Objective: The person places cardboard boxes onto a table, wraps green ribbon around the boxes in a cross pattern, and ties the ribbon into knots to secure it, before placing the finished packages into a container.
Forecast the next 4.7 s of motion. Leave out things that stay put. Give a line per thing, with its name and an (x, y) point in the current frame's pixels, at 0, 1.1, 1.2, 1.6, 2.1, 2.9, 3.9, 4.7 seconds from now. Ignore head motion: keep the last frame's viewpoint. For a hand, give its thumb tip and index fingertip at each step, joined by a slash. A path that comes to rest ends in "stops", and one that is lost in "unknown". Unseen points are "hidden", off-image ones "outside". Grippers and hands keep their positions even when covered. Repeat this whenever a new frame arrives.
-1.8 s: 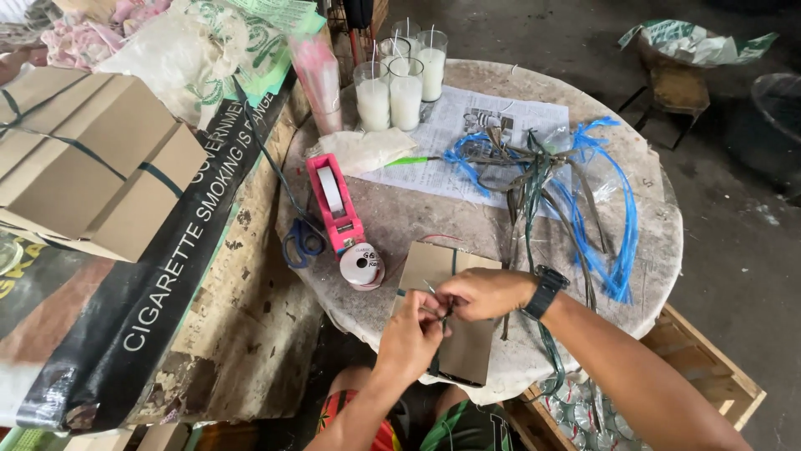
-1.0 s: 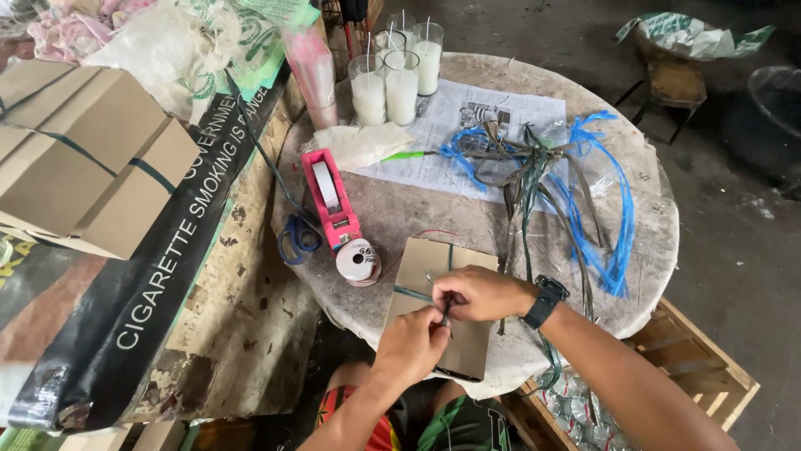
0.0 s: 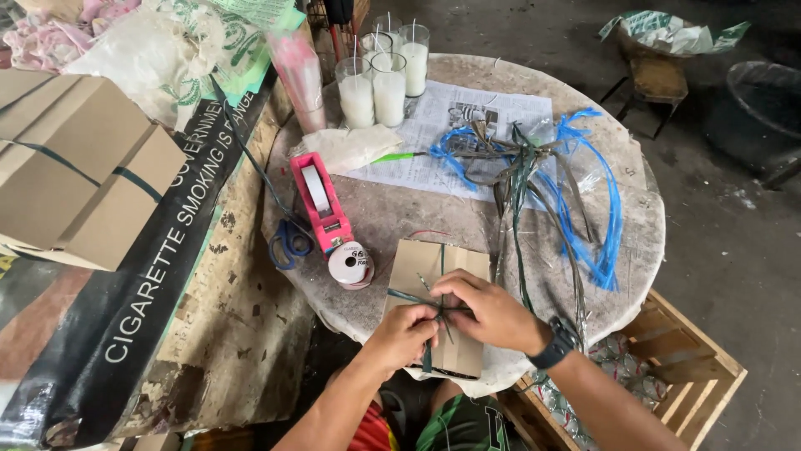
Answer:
dark green ribbon: (439, 308) (439, 310) (441, 309) (443, 311) (448, 305) (446, 303) (439, 288) (442, 296)
left hand: (434, 324)/(438, 337) (427, 325)/(429, 333) (426, 329)/(429, 336) (446, 322)/(444, 329) (479, 294)/(466, 295) (450, 308)/(445, 305) (446, 256)/(438, 247) (447, 284)/(442, 309)
right hand: (451, 316)/(435, 297) (457, 322)/(455, 320) (461, 322)/(459, 318) (467, 312)/(463, 316) (467, 303)/(467, 309) (487, 282)/(481, 281) (451, 262)/(453, 239) (454, 268)/(453, 260)

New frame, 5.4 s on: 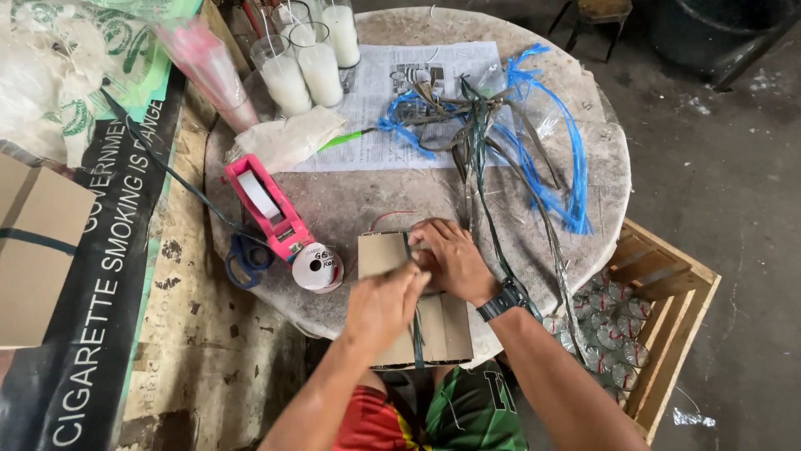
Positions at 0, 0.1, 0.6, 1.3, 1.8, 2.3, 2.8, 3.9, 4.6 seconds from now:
left hand: (426, 282)/(419, 288) (426, 264)/(416, 266) (418, 244)/(408, 248) (392, 229)/(395, 260) (412, 287)/(416, 269) (406, 296)/(389, 295) (411, 258)/(393, 266) (405, 249)/(390, 256) (405, 279)/(400, 277)
right hand: (416, 256)/(416, 245) (414, 258)/(415, 243) (413, 258)/(420, 243) (407, 294)/(414, 284) (410, 289)/(415, 286) (419, 257)/(413, 248) (408, 236)/(399, 231) (418, 250)/(415, 237) (409, 295)/(414, 290)

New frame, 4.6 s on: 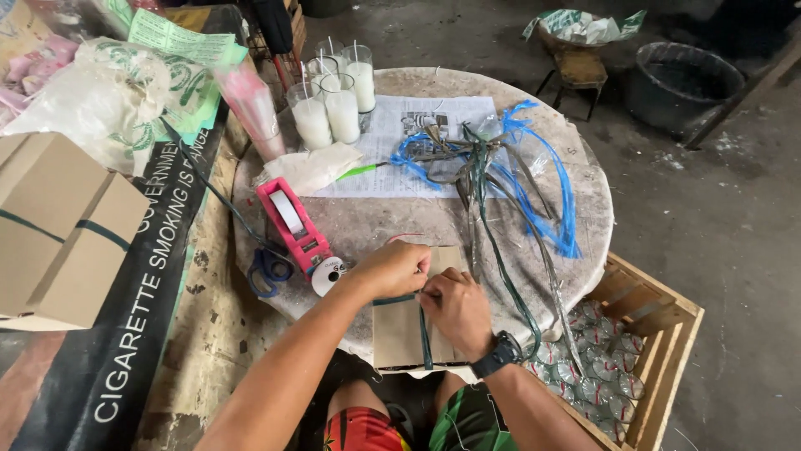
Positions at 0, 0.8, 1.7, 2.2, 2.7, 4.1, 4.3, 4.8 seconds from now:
left hand: (423, 280)/(418, 279) (406, 277)/(399, 278) (426, 285)/(427, 272) (407, 271)/(404, 275) (409, 279)/(402, 282) (402, 288)/(410, 285) stops

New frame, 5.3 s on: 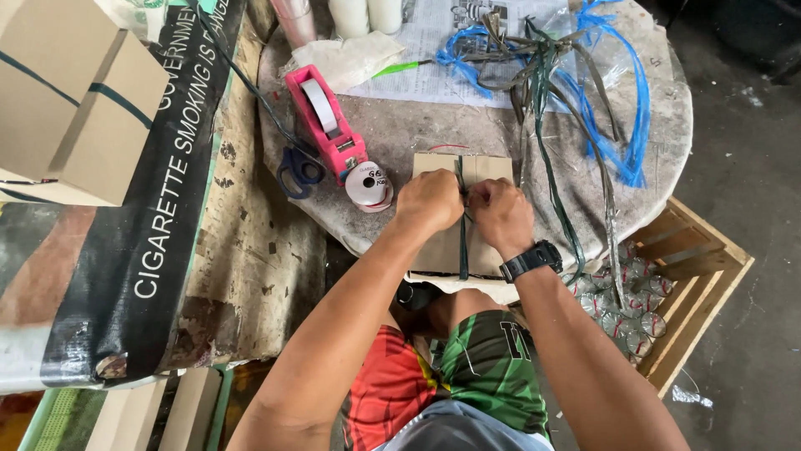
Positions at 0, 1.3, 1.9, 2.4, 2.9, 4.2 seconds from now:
small cardboard box: (462, 217) (462, 216) (465, 217) (462, 215) (464, 213) (479, 203)
left hand: (452, 196)/(450, 201) (454, 198)/(459, 198) (460, 197)/(465, 193) (463, 213)/(455, 211) (455, 224)/(456, 226) (456, 248)/(430, 219)
right hand: (475, 198)/(473, 197) (475, 200)/(469, 198) (479, 199)/(473, 197) (465, 199)/(468, 199) (468, 193)/(467, 194) (517, 214)/(523, 182)

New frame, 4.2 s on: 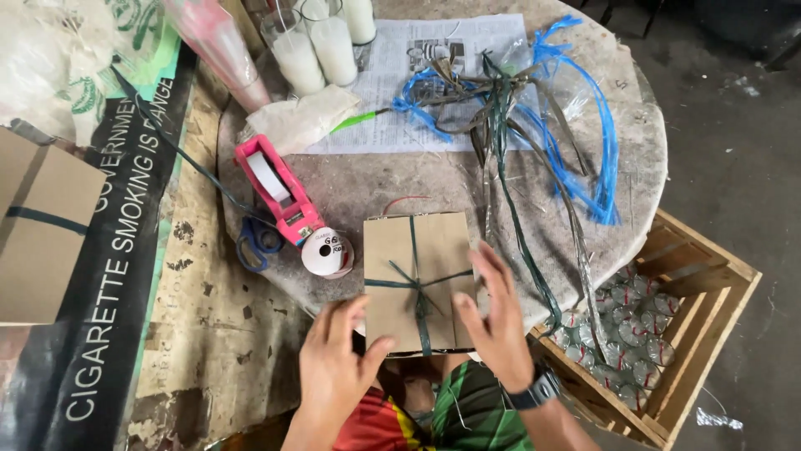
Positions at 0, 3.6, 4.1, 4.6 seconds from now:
small cardboard box: hidden outside outside (406, 386)
left hand: (392, 341)/(369, 303) outside unknown

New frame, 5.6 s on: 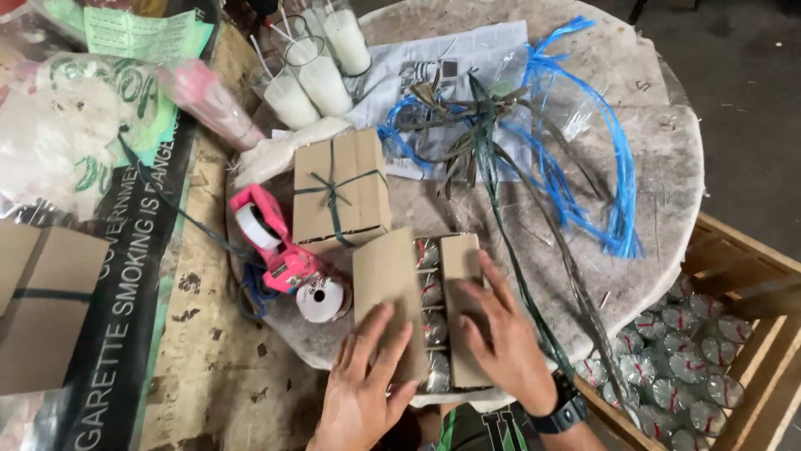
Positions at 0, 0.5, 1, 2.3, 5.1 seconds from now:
small cardboard box: (423, 313) (430, 304) (420, 305) (416, 312) (432, 294)
dark green ribbon: (511, 257) (511, 257) (511, 257) (507, 265) (435, 414)
left hand: (419, 378)/(407, 325) (454, 359)/(452, 328) (435, 346)/(427, 285) (461, 362)/(455, 304) outside
right hand: (461, 322)/(452, 286) (455, 308)/(452, 266) (463, 349)/(450, 323) (480, 187)/(496, 198) outside

